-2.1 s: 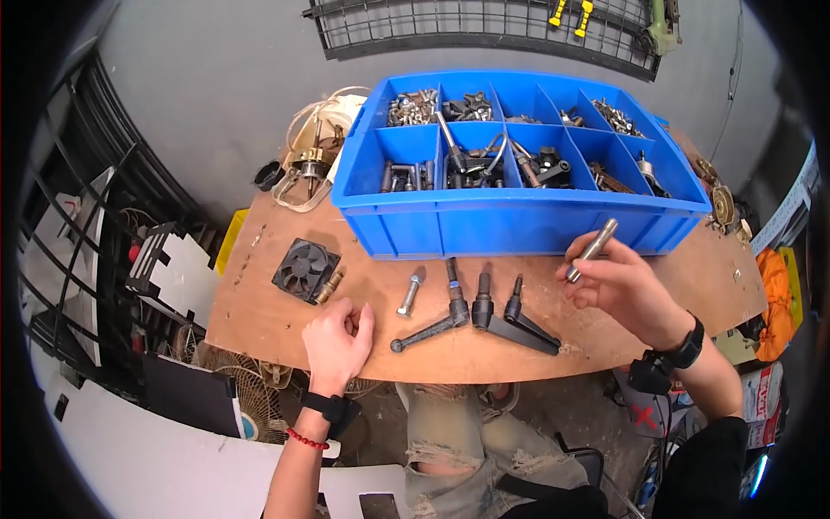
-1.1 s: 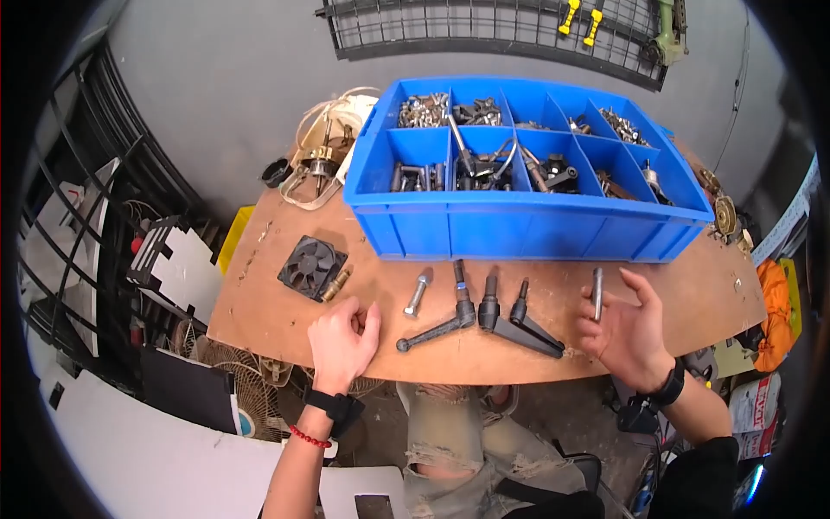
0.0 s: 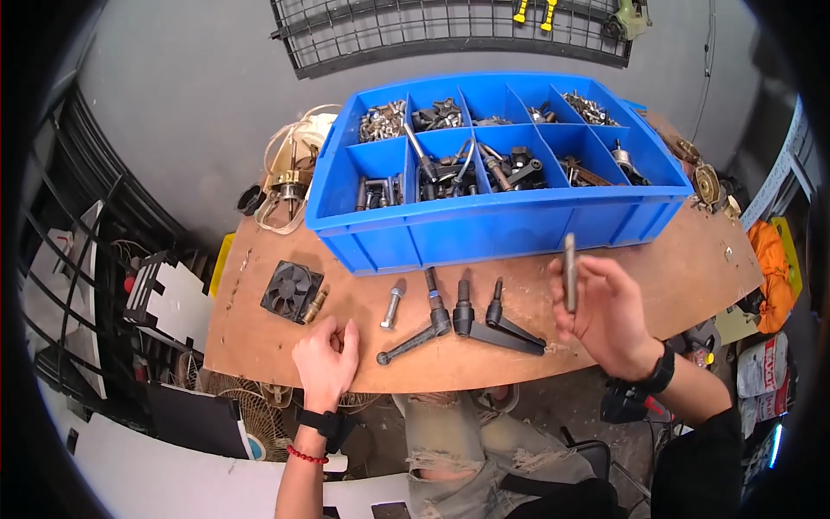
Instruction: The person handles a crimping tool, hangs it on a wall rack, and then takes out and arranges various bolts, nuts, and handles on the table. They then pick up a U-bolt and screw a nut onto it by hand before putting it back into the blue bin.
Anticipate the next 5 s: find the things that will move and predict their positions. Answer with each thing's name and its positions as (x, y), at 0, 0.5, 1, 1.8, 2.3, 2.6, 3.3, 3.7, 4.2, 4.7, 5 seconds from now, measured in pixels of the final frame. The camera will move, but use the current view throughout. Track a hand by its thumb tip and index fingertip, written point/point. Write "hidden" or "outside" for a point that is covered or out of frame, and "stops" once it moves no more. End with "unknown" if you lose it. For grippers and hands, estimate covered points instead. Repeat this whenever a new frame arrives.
smooth silver steel pin: (569, 272) (568, 289) (579, 279) (573, 270) (573, 268) (533, 286) (547, 272) (549, 270) (549, 272) (554, 279) (552, 279)
right hand: (591, 252)/(557, 272) (593, 266)/(563, 289) (607, 243)/(581, 297) (572, 222)/(578, 286) (569, 224)/(572, 292) (534, 278)/(545, 303) (529, 281)/(534, 287) (533, 278)/(536, 287) (533, 280)/(538, 287) (531, 288)/(536, 285) (531, 291)/(535, 285)

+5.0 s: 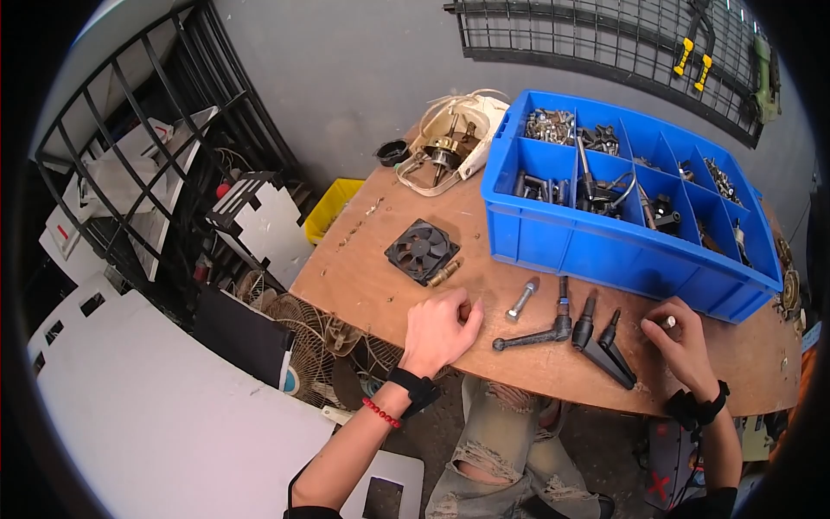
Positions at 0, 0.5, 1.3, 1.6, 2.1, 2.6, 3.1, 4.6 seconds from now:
smooth silver steel pin: (668, 323) (668, 323) hidden hidden hidden (653, 338) (655, 347) (669, 326)
right hand: (649, 327)/(652, 324) (650, 330)/(653, 325) (631, 320)/(640, 316) (637, 331)/(645, 326) (646, 338)/(646, 332) (653, 342)/(652, 334) (652, 348)/(652, 337) (668, 329)/(673, 319)

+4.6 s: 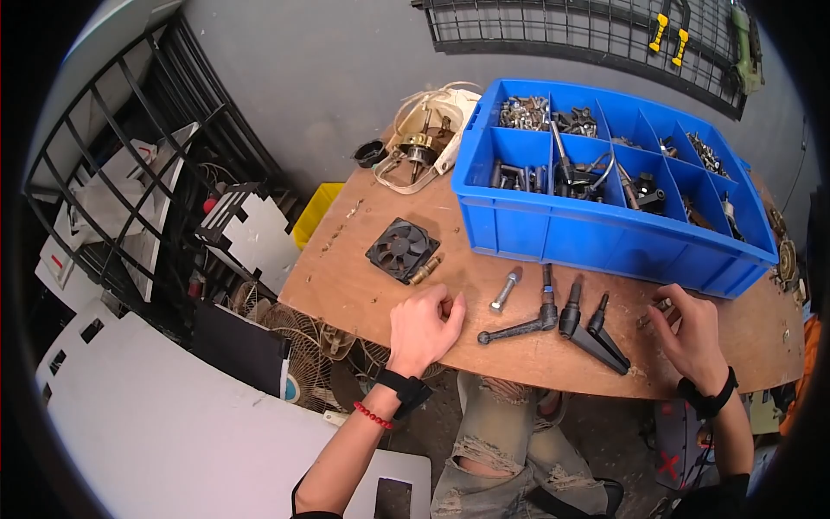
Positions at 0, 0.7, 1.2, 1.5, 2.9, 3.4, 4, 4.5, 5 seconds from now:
smooth silver steel pin: (659, 308) hidden hidden hidden hidden hidden hidden (676, 328) (681, 331)
left hand: (461, 298)/(444, 312) (461, 298)/(445, 310) (461, 298)/(444, 314) (460, 298)/(444, 314) (461, 299)/(444, 313) (462, 298)/(444, 313) (462, 298)/(445, 313) (482, 254)/(463, 269) (512, 173)/(505, 169)
right hand: (658, 310)/(663, 300) (644, 305)/(656, 295) (615, 291)/(636, 300) (615, 296)/(636, 301) (618, 304)/(635, 301) (636, 300)/(652, 299) (636, 314)/(648, 313) (672, 326)/(670, 320) (675, 323)/(670, 323)

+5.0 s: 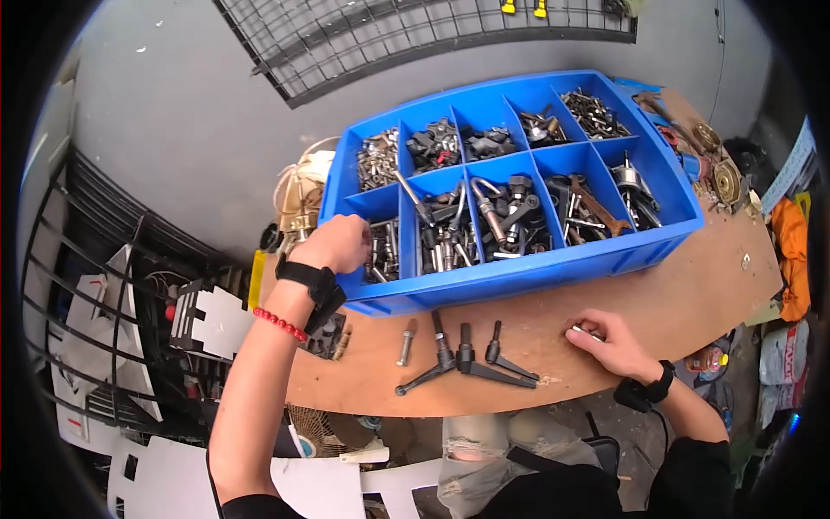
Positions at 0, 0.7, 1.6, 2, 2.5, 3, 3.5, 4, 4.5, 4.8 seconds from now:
smooth silver steel pin: (587, 333) (586, 331) (584, 328) (578, 319) (507, 343) stops
locking pin with black head and ring: hidden hidden hidden hidden hidden hidden hidden (356, 198) (475, 396) (490, 415)
left hand: (368, 250)/(364, 245) (373, 242)/(368, 234) (363, 227)/(348, 227) (406, 363)/(394, 360) (392, 348)/(387, 353) (389, 252)/(370, 261) (391, 239)/(382, 249) (363, 188)/(363, 199) (456, 402)/(467, 390) (464, 428)/(478, 414)
right hand: (573, 335)/(571, 331) (570, 334)/(570, 329) (566, 332)/(567, 325) (569, 323)/(566, 316) (556, 345)/(557, 321) (552, 346)/(554, 333) (545, 340)/(554, 328) (542, 342)/(553, 325) (538, 408)/(529, 361) (531, 410)/(532, 378)

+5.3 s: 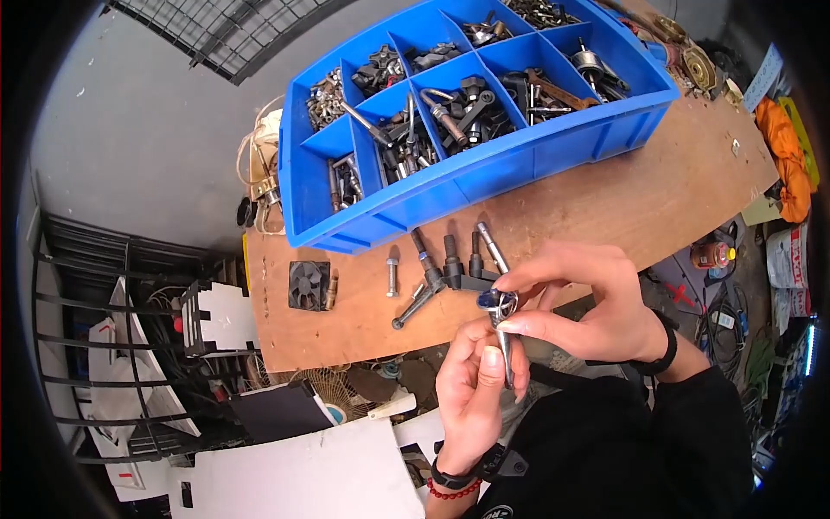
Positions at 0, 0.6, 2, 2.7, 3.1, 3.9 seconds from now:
locking pin with black head and ring: (501, 332) (508, 332) (551, 249) (551, 265) (546, 284) (540, 230)
left hand: (494, 348)/(507, 326) (505, 347)/(514, 323) (538, 331)/(512, 285) (528, 320)/(519, 304) (527, 323)/(515, 310) (547, 418)/(551, 405)
right hand: (514, 318)/(505, 282) (510, 318)/(508, 285) (564, 210)/(529, 234) (559, 250)/(532, 246) (542, 290)/(528, 270) (546, 231)/(553, 219)

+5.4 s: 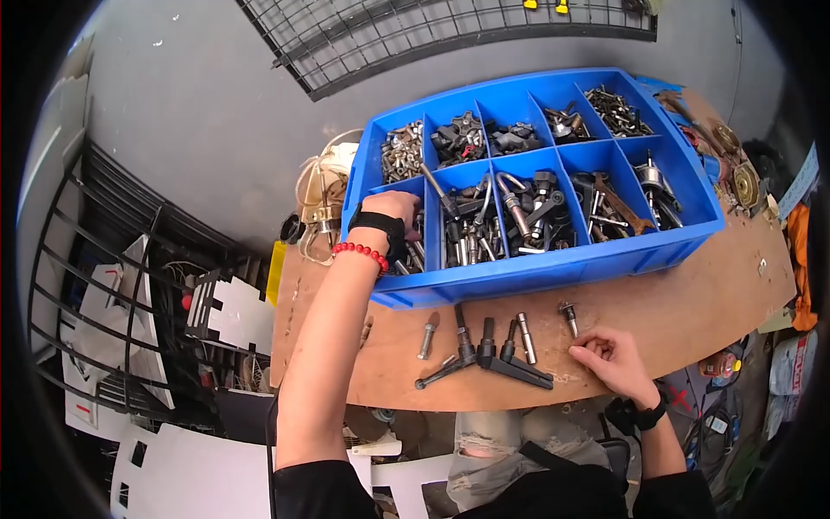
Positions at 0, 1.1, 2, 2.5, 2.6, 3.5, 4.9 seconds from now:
thick steel pin with head: hidden (596, 378) (649, 322) (649, 327) (647, 328) (641, 324) (649, 317)
left hand: (413, 233)/(413, 215) (554, 395)/(555, 406) (613, 397)/(607, 388) (620, 391)/(615, 381) (622, 391)/(615, 379) (564, 381)/(556, 393) (547, 320)/(574, 315)
right hand: (575, 352)/(577, 349) (611, 383)/(609, 356) (640, 330)/(648, 314) (634, 339)/(645, 320) (634, 338)/(645, 320) (623, 335)/(630, 331) (626, 328)/(631, 328)

